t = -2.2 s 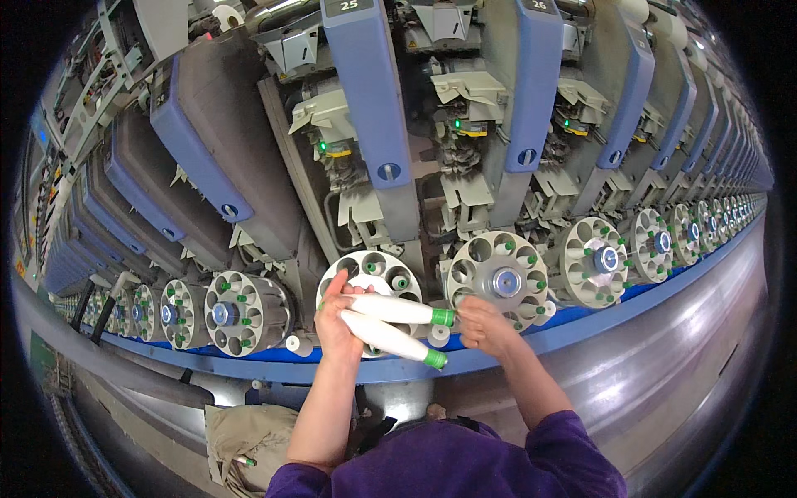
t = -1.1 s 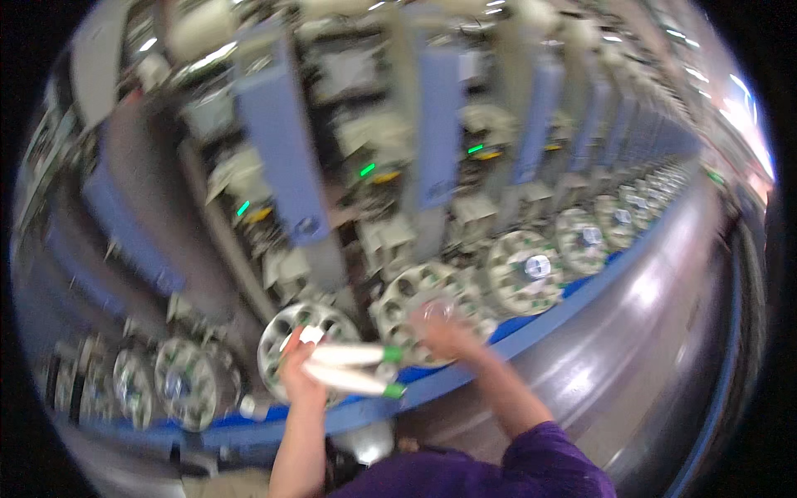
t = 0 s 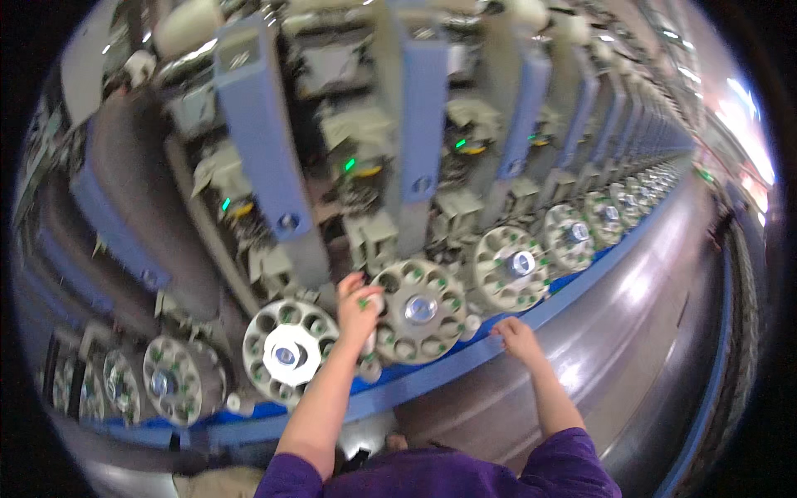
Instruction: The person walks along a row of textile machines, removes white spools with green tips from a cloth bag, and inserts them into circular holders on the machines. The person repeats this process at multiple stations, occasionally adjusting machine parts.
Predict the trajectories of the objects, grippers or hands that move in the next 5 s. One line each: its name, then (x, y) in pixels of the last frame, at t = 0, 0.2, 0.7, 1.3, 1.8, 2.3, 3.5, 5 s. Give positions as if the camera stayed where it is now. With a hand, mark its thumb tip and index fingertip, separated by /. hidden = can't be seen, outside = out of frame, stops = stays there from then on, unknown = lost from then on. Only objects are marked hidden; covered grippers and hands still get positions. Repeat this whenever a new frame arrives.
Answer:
white yarn spool with green tips: (370, 341) (364, 376) (339, 433) outside (232, 482) (507, 369) (680, 269) (685, 184)
left hand: (368, 304)/(378, 289) (363, 339)/(370, 327) (333, 393)/(339, 393) outside/(161, 492) (181, 472)/(195, 467) (491, 319)/(501, 336) (680, 246)/(681, 255) (685, 181)/(685, 181)
right hand: (497, 326)/(494, 330) (516, 359)/(518, 367) (429, 279)/(429, 272) (275, 474)/(289, 479) outside (550, 389)/(548, 399) (683, 282)/(680, 283) (709, 266)/(710, 268)

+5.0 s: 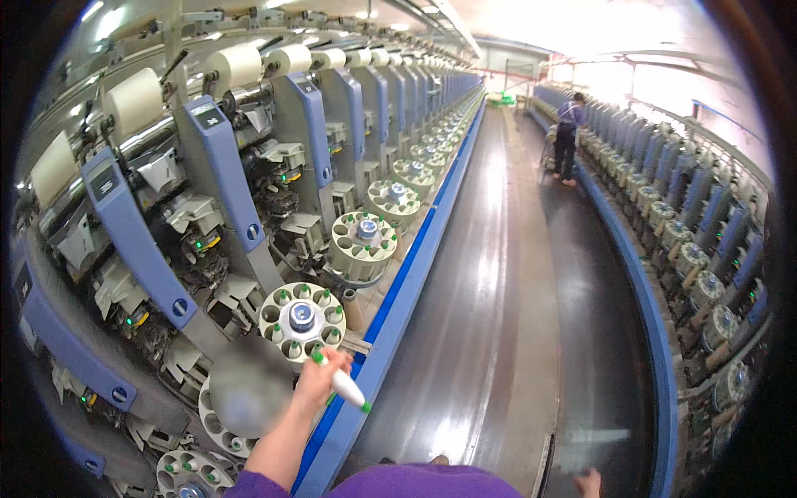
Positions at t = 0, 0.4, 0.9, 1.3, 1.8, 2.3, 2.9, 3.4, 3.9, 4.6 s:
white yarn spool with green tips: (342, 382) (335, 236) hidden hidden hidden hidden hidden hidden hidden hidden
left hand: (343, 356)/(342, 361) (326, 224)/(325, 228) (358, 225)/(355, 225) (395, 163)/(390, 157) (494, 110)/(495, 108) (505, 85)/(505, 87) (501, 80)/(500, 81) (502, 81)/(504, 84) (495, 78)/(496, 79) (487, 87)/(487, 88)
right hand: (579, 474)/(586, 470) (528, 283)/(525, 286) (565, 282)/(568, 288) (505, 167)/(504, 171) (546, 158)/(547, 160) (513, 89)/(513, 90) (518, 86)/(518, 87) (509, 84)/(510, 85) (506, 83)/(505, 84) (498, 97)/(499, 98)

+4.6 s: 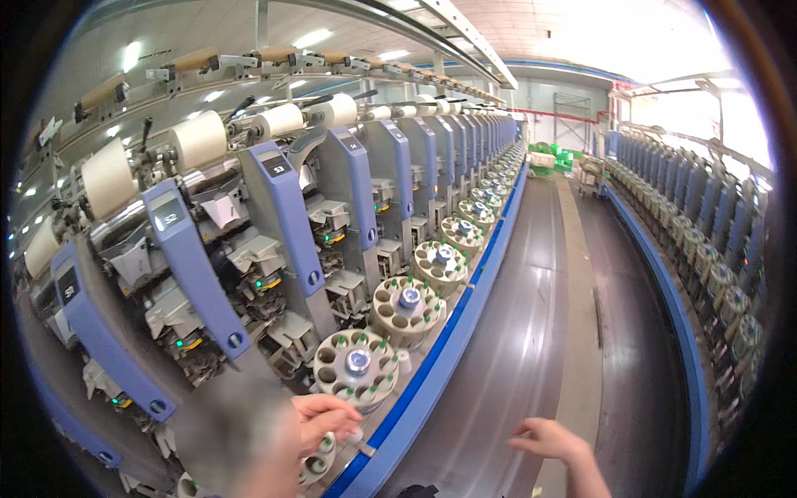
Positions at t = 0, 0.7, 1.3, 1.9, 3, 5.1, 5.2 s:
left hand: (343, 414)/(355, 415) (397, 212)/(401, 215) (401, 135)/(397, 135) (364, 103)/(359, 102) (378, 105)/(374, 105) outside outside
right hand: (513, 442)/(520, 434) (488, 253)/(489, 256) (432, 200)/(434, 203) (431, 203)/(434, 207) (433, 203)/(436, 205) outside outside

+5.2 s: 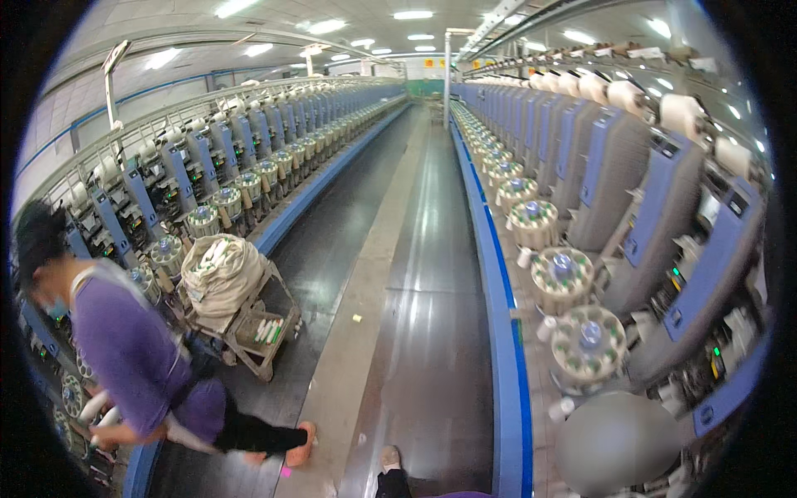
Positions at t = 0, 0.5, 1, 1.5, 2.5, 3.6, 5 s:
small white yarn cone with pink core: hidden hidden hidden hidden (440, 127) (429, 117) (430, 107)
left hand: outside (366, 279)/(365, 283) (340, 303)/(333, 310) (402, 184)/(400, 187) (442, 128)/(443, 131) (426, 115)/(429, 116) (428, 106)/(430, 107)
right hand: (453, 464)/(453, 467) (467, 297)/(467, 304) (442, 203)/(444, 208) (451, 171)/(452, 176) (437, 125)/(439, 125) (432, 118)/(433, 120) (431, 108)/(434, 110)

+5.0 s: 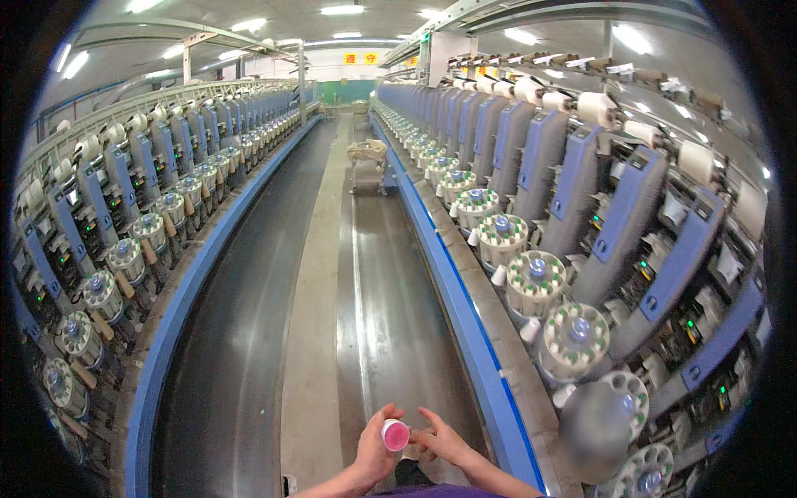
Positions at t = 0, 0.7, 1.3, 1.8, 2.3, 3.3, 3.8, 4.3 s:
small white yarn cone with pink core: (395, 435) (366, 237) (381, 191) hidden hidden hidden hidden hidden
left hand: (377, 412)/(392, 406) (362, 235)/(371, 239) (361, 192)/(367, 199) (341, 167)/(343, 172) (351, 169)/(351, 173) (361, 146)/(359, 148) (350, 150)/(348, 151) (356, 143)/(356, 140)
right hand: (409, 434)/(422, 408) (361, 229)/(363, 220) (382, 185)/(379, 190) (397, 187)/(398, 192) (388, 178)/(392, 185) (372, 150)/(371, 155) (382, 138)/(380, 139) (379, 144)/(381, 145)

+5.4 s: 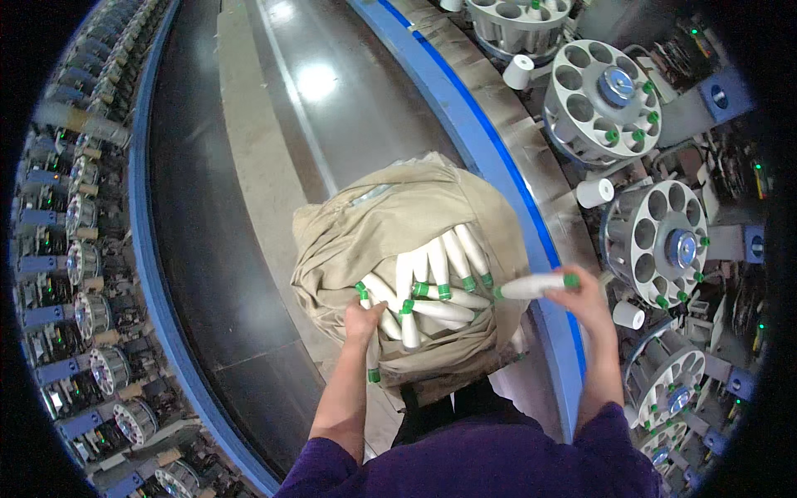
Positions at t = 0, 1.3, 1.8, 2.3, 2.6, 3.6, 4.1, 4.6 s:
bunch of white yarn spools with green tips: (372, 342) (592, 325) (710, 262) (696, 177) (699, 176) (693, 183) (653, 168) (700, 206)
left hand: (381, 303)/(368, 304) (609, 251)/(615, 227) (737, 220)/(717, 163) (705, 124)/(670, 69) (706, 138)/(672, 73) (697, 145)/(668, 97) (649, 110)/(607, 74) (713, 148)/(678, 100)
right hand: (548, 294)/(552, 275) (624, 344)/(601, 367) (672, 328)/(681, 272) (701, 317)/(695, 319) (647, 242)/(634, 222) (683, 250)/(687, 241) (717, 320)/(711, 317) (691, 298)/(683, 296)

